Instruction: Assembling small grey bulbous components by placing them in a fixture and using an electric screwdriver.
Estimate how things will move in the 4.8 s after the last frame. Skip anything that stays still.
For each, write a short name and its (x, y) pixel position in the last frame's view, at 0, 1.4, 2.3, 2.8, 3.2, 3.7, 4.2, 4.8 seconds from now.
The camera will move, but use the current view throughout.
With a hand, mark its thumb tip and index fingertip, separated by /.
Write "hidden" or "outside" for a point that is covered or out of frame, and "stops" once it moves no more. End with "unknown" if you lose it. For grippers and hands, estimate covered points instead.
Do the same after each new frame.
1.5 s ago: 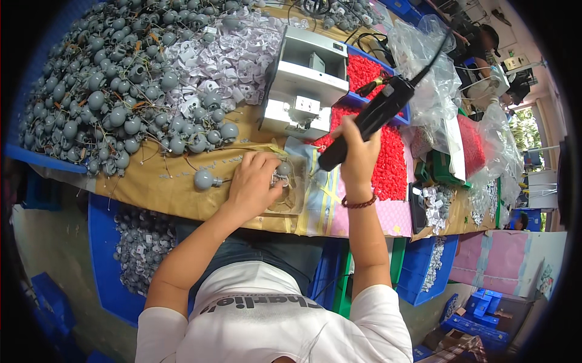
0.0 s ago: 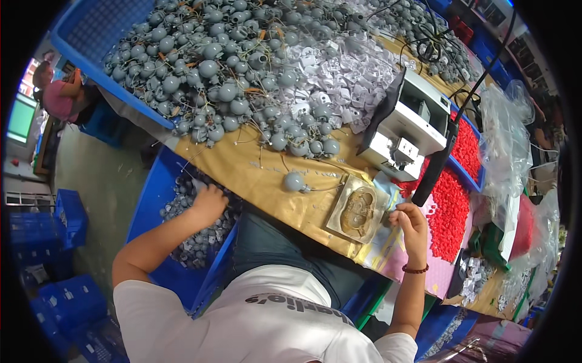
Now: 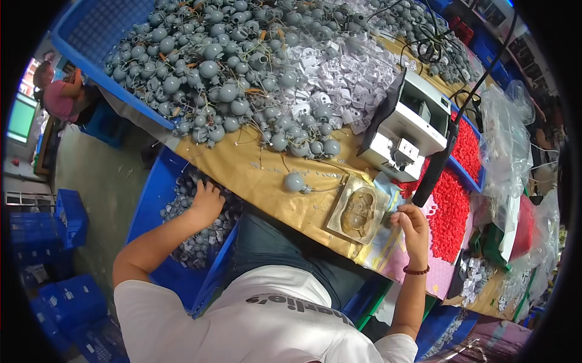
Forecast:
grey bulb component with wire: (299, 147) (299, 147) (299, 147) (299, 147) (316, 186) (345, 257) (338, 223) (347, 212)
small white plastic plate: hidden (354, 165) (360, 210) (359, 205) (359, 204) (372, 206) stops
left hand: (223, 219)/(230, 210) (341, 180)/(357, 176) (356, 216)/(362, 207) (319, 188)/(318, 160) (319, 166)/(320, 138) (360, 231)/(361, 231) (338, 234)/(346, 216) (344, 217)/(353, 206)
right hand: (401, 216)/(398, 210) (437, 207)/(439, 207) (418, 212)/(421, 206) (359, 218)/(361, 211) (359, 216)/(363, 206) (366, 246)/(374, 219) (362, 228)/(362, 216) (361, 228)/(361, 211)

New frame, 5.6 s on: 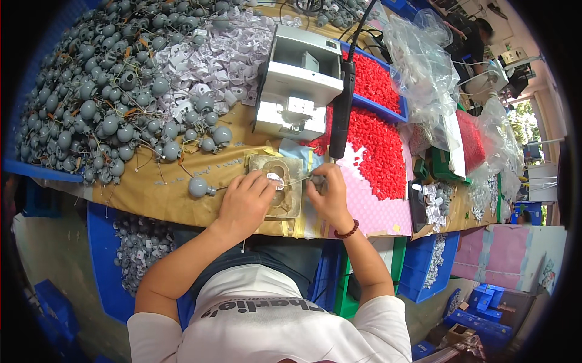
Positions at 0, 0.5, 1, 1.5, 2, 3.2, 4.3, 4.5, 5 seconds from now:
black electric screwdriver: (343, 110) (343, 110) (343, 110) (350, 103) (363, 58) (329, 146) (343, 115) (335, 105) (335, 105)
grey bulb component with wire: (291, 182) (283, 175) (280, 172) (278, 176) (278, 178) (273, 179) (279, 177) (278, 178) (274, 182)
left hand: (263, 201)/(274, 185) (262, 201)/(271, 188) (269, 191)/(274, 172) (272, 189)/(276, 172) (273, 189)/(274, 172) (269, 187)/(273, 172) (271, 191)/(273, 173) (271, 190)/(272, 173) (267, 195)/(267, 177)
right hand: (309, 185)/(311, 171) (289, 181)/(290, 169) (273, 182)/(284, 159) (337, 115)/(360, 99) (315, 61)/(337, 48) (280, 166)/(287, 151) (335, 140)/(344, 127) (287, 171)/(288, 161) (289, 154)/(285, 147)

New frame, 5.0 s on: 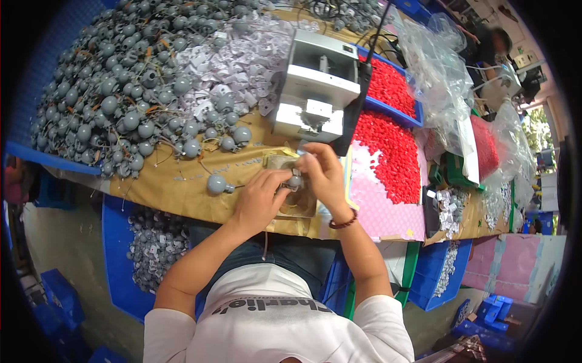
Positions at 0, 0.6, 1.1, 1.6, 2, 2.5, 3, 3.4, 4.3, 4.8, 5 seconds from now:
grey bulb component with wire: (293, 181) (171, 238) hidden hidden hidden hidden hidden hidden hidden hidden hidden
grey bulb component with wire: (216, 184) (216, 184) (216, 184) (216, 184) (216, 184) (216, 184) (218, 180) (246, 225) (288, 195) (301, 185) (307, 188)
small white plastic plate: hidden hidden hidden hidden (297, 173) (288, 185) (290, 181) (295, 182) stops
left hand: (285, 195)/(285, 177) (166, 230)/(165, 227) (152, 174)/(148, 167) (263, 111)/(266, 103) (275, 180)/(288, 175) (283, 196)/(287, 178) (223, 189)/(216, 168) (243, 245)/(253, 221) (272, 220)/(278, 215) (278, 202)/(292, 183) (279, 202)/(292, 184)
right hand: (307, 155)/(304, 149) (363, 161)/(358, 160) (380, 162)/(380, 153) (373, 154)/(375, 154) (361, 166)/(362, 161) (298, 188)/(298, 183) (296, 196)/(294, 183) (285, 209)/(279, 179) (299, 202)/(291, 184) (327, 203)/(326, 184) (328, 203)/(329, 187)

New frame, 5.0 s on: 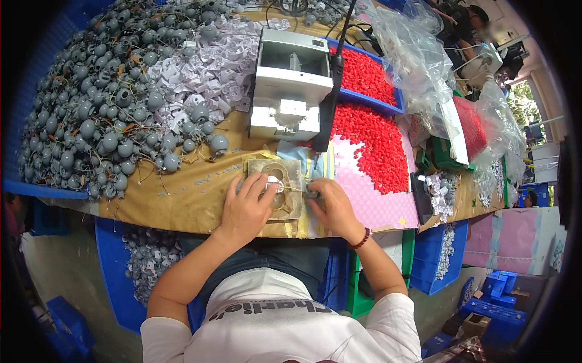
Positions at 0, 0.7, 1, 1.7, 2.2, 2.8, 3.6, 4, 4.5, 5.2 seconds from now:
black electric screwdriver: (329, 103) (329, 103) (329, 103) (329, 103) (384, 97) (317, 65) (322, 136) (320, 156) (321, 148) (328, 103)
grey bulb component with wire: (289, 189) (275, 177) (276, 176) (277, 181) (277, 180) (276, 180) (274, 182) (273, 181) (271, 180) (278, 179)
left hand: (264, 206)/(274, 186) (263, 203)/(267, 191) (269, 196)/(273, 175) (271, 190)/(272, 174) (271, 192)/(273, 177) (272, 190)/(272, 176) (272, 189)/(273, 175) (270, 189)/(269, 179) (272, 189)/(270, 174) (273, 193)/(272, 177)
right hand: (314, 201)/(313, 185) (277, 188)/(279, 166) (276, 186)/(281, 160) (289, 167)/(294, 138) (339, 92)/(383, 67) (284, 76)/(300, 60) (276, 160)/(289, 122) (271, 178)/(283, 133) (278, 164)/(297, 119) (280, 160)/(282, 156)

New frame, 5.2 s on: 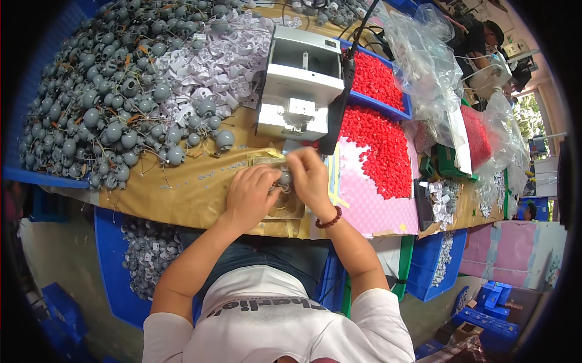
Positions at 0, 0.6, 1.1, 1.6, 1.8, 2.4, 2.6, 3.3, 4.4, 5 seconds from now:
grey bulb component with wire: (283, 179) (281, 195) (173, 245) hidden hidden hidden hidden hidden hidden hidden
grey bulb component with wire: (225, 139) (225, 139) (225, 139) (225, 139) (225, 139) (225, 139) (225, 139) (222, 132) (162, 109) (240, 200)
small white plastic plate: hidden hidden hidden hidden hidden (232, 186) (271, 189) (275, 183) stops
left hand: (276, 193)/(277, 176) (273, 211)/(276, 193) (173, 253)/(177, 240) (216, 145)/(217, 135) (232, 107)/(235, 95) (230, 201)/(227, 191) (264, 201)/(265, 190) (222, 145)/(231, 126) (203, 101)/(181, 89) (260, 214)/(251, 181)
right hand: (286, 159)/(287, 156) (287, 161)/(282, 161) (347, 158)/(342, 156) (361, 151)/(359, 142) (361, 145)/(359, 141) (364, 145)/(362, 138) (350, 154)/(350, 146) (282, 195)/(278, 187) (267, 164)/(266, 151) (276, 204)/(269, 184)

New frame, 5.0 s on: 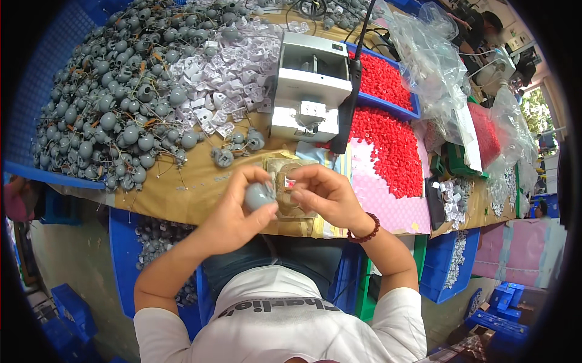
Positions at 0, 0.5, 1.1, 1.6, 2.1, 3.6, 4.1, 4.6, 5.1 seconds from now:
black electric screwdriver: (348, 106) (348, 106) (348, 106) (348, 106) (348, 106) (397, 99) (342, 61) (352, 118) (350, 147)
grey bulb component with wire: (258, 196) (277, 195) (281, 192) (280, 183) (280, 184) (297, 179) stops
left hand: (277, 210)/(268, 179) (287, 207)/(277, 184) (284, 200)/(280, 181) (278, 198)/(292, 183) (280, 197)/(292, 185) (291, 192)/(294, 175) stops
right hand: (292, 201)/(285, 182) (298, 199)/(292, 187) (300, 204)/(296, 193) (325, 194)/(318, 181) (328, 186)/(330, 171) (358, 103)/(388, 85) (309, 63)/(329, 50) (306, 136)/(320, 123) (302, 163)/(320, 126)

